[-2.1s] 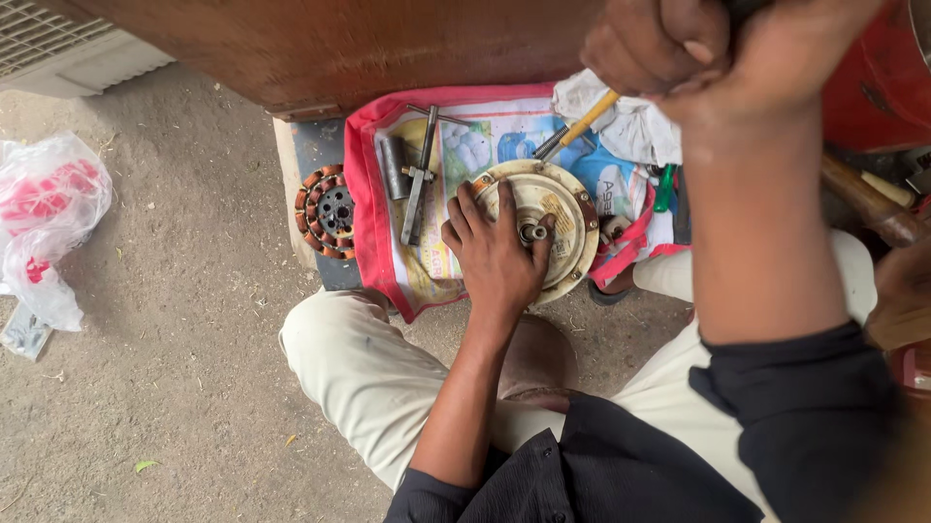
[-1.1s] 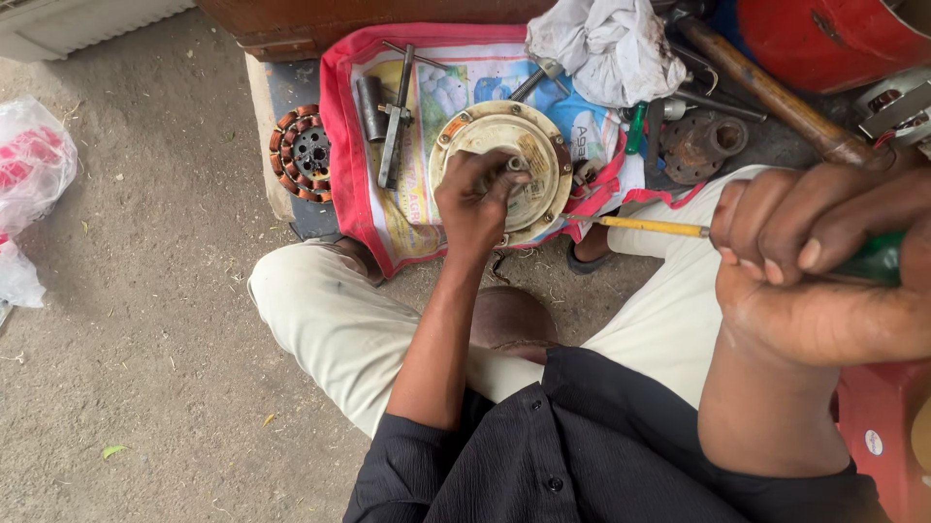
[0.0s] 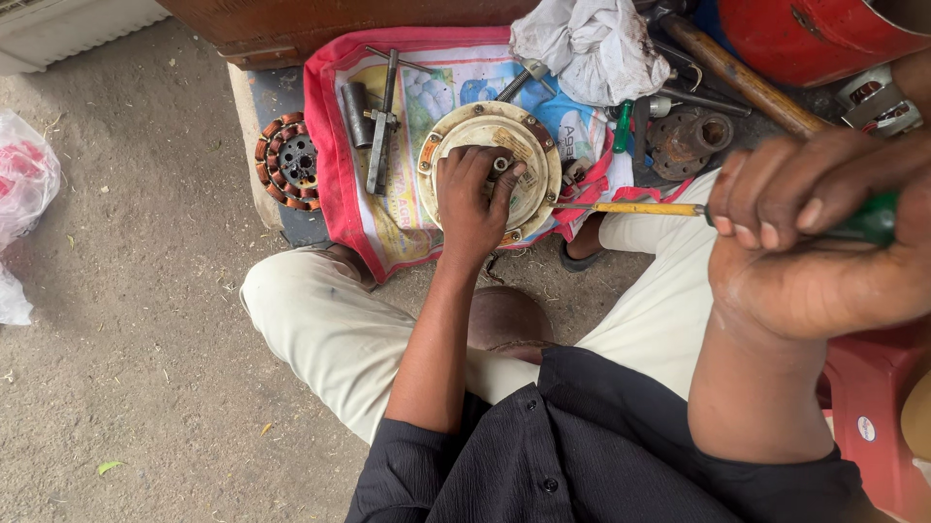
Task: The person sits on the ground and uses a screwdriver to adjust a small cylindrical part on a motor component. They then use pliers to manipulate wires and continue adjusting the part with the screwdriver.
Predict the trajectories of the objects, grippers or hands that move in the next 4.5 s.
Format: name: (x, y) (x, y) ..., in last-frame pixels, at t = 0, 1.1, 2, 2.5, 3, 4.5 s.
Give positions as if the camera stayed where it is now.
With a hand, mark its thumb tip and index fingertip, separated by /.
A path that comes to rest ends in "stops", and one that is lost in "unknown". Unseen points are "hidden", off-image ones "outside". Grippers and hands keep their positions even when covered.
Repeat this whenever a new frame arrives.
long screwdriver with green handle and yellow shaft: (689, 209) (637, 152) (639, 27) (646, 52) (652, 48) (631, 59)
round cream fan motor housing: (489, 174) (483, 165) (466, 147) stops
left hand: (522, 167)/(509, 157) (512, 157)/(497, 147) (483, 141)/(484, 118) (485, 140)/(485, 119) (486, 139)/(486, 119) (486, 148)/(492, 121)
right hand: outside/(817, 232) (671, 148)/(754, 63) (710, 20)/(716, 34) (702, 38)/(708, 52) (706, 36)/(713, 50) (668, 36)/(676, 42)

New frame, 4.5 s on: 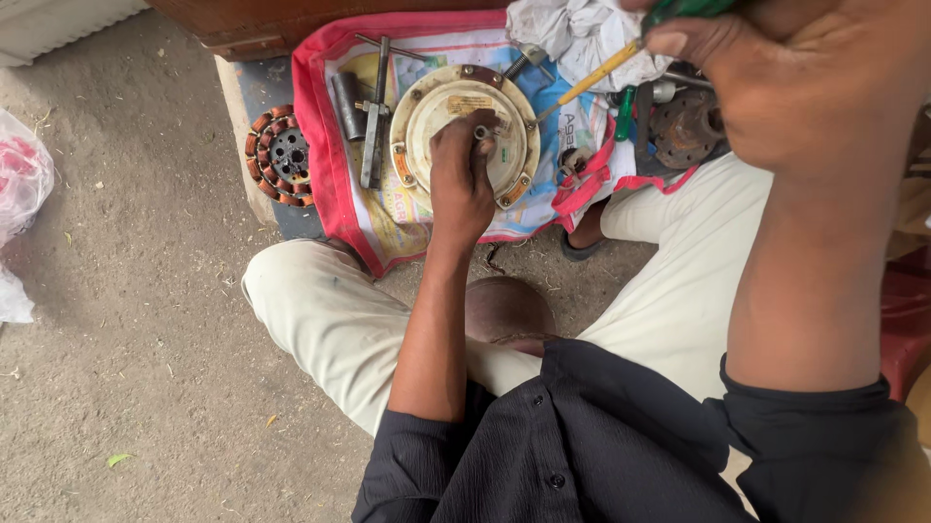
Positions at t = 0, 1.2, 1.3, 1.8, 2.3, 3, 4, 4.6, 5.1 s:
long screwdriver with green handle and yellow shaft: (631, 49) (635, 53) (676, 17) (683, 47) (679, 48) (597, 72) (644, 32) (666, 20) (685, 10)
left hand: (483, 143)/(488, 115) (503, 136)/(435, 80) (502, 138)/(437, 84) (496, 137)/(433, 83) (493, 130)/(425, 84) (493, 129)/(427, 85) (491, 138)/(428, 95) (482, 143)/(422, 102) (488, 140)/(427, 95)
right hand: (671, 24)/(680, 30) outside outside (763, 18)/(693, 66) (770, 28)/(705, 76) outside/(724, 51) outside/(722, 0) (743, 22)/(726, 79) outside

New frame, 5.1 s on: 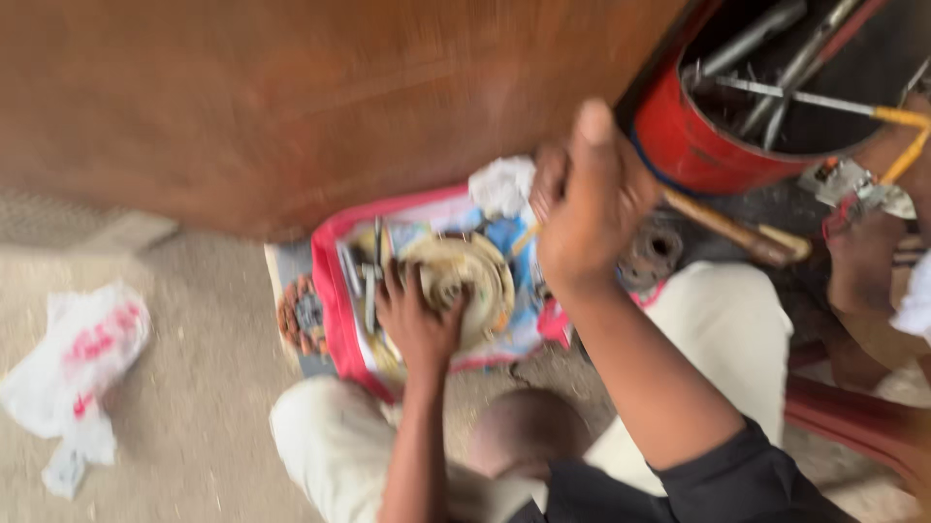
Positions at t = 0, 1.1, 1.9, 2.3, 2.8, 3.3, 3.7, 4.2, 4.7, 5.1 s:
long screwdriver with green handle and yellow shaft: (531, 232) (572, 323) (531, 300) (524, 294) (491, 255) (487, 265) (486, 260) (484, 266) (487, 260) (483, 257)
left hand: (466, 289)/(412, 260) (458, 292)/(447, 274) stops
right hand: (595, 117)/(570, 195) (719, 282)/(656, 310) (631, 250)/(601, 283) (602, 231)/(584, 240) (488, 229)/(486, 182) (480, 235)/(462, 181) (485, 237)/(464, 193) (468, 239)/(458, 175) (482, 237)/(473, 184) (473, 227)/(475, 186)

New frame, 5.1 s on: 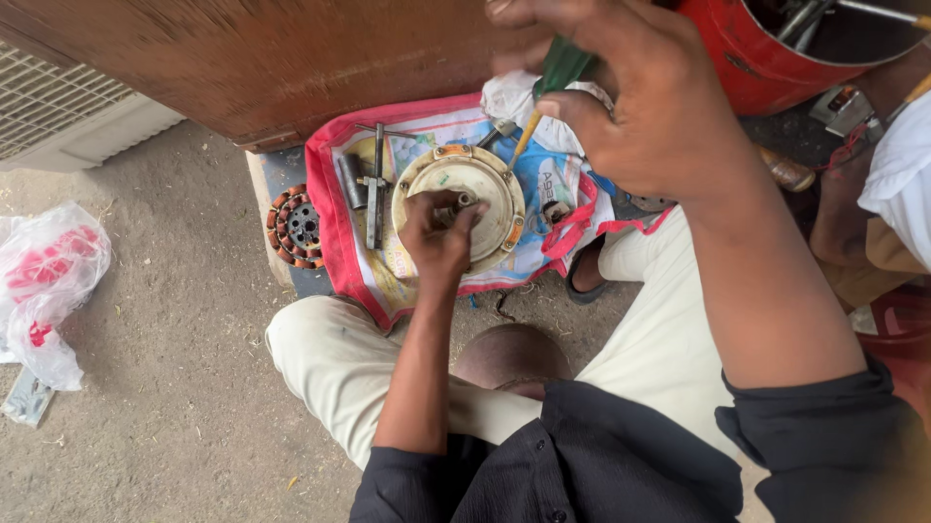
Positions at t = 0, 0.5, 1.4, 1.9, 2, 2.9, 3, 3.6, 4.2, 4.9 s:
long screwdriver with green handle and yellow shaft: (534, 121) (528, 123) (533, 109) (563, 110) (515, 115) (542, 123) (548, 125) (631, 141) (656, 268) (629, 265)
left hand: (475, 202)/(458, 189) (486, 207)/(452, 189) (488, 198)/(426, 167) (498, 200)/(427, 159) (498, 202)/(429, 157) (489, 199)/(449, 155) (489, 202)/(452, 155) (496, 206)/(431, 171) (472, 214)/(479, 183) (474, 215)/(470, 193)
right hand: (520, 92)/(544, 18) (525, 97)/(534, 26) (597, 47)/(588, 58) (666, 10)/(610, 73) (596, 37)/(589, 98) (674, 83)/(681, 119) (690, 70)/(703, 98) (822, 85)/(731, 136) (859, 291)/(761, 293) (806, 279)/(723, 289)

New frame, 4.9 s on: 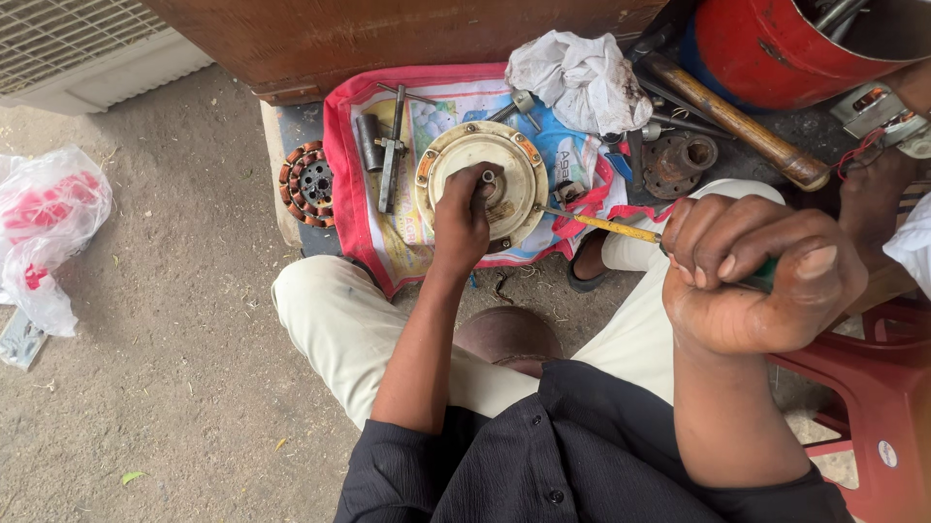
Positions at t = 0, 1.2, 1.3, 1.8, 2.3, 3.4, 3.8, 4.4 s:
long screwdriver with green handle and yellow shaft: (649, 237) (581, 191) (594, 207) (599, 266) (618, 237) (620, 113) (759, 240) (639, 167)
left hand: (488, 188)/(487, 165) (506, 197)/(464, 133) (505, 191)/(451, 137) (503, 186)/(450, 133) (502, 189)/(462, 136) (505, 207)/(475, 140) (492, 189)/(463, 154) (497, 185)/(471, 172)
right hand: (827, 255)/(739, 266) (720, 180)/(683, 238) (756, 169)/(703, 230) (807, 260)/(730, 296) (828, 252)/(750, 277) (791, 199)/(740, 242) outside/(895, 273) (747, 194)/(723, 194)

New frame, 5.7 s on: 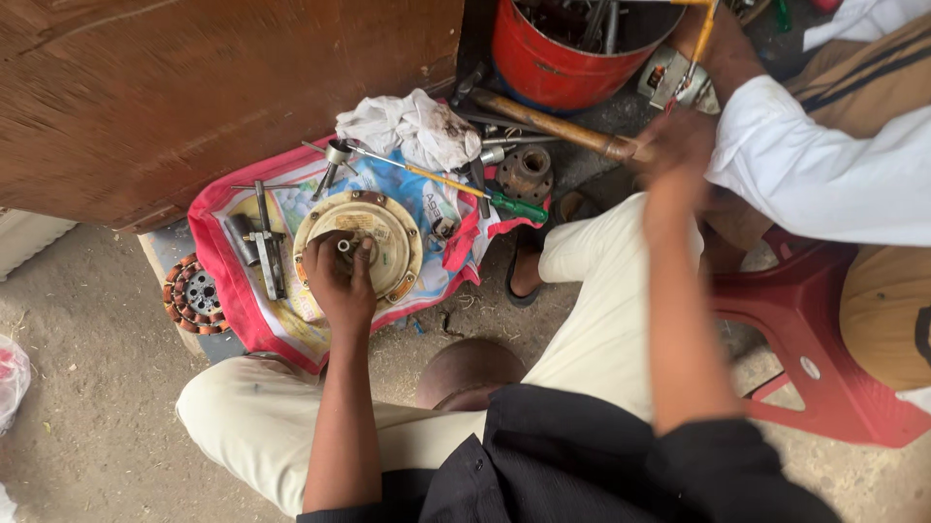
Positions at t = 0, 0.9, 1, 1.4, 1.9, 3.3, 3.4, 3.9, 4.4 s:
left hand: (368, 241)/(352, 237) (358, 247)/(357, 223) (358, 245)/(357, 225) (368, 243)/(353, 229) (363, 249)/(361, 230) (342, 240)/(333, 223) stops

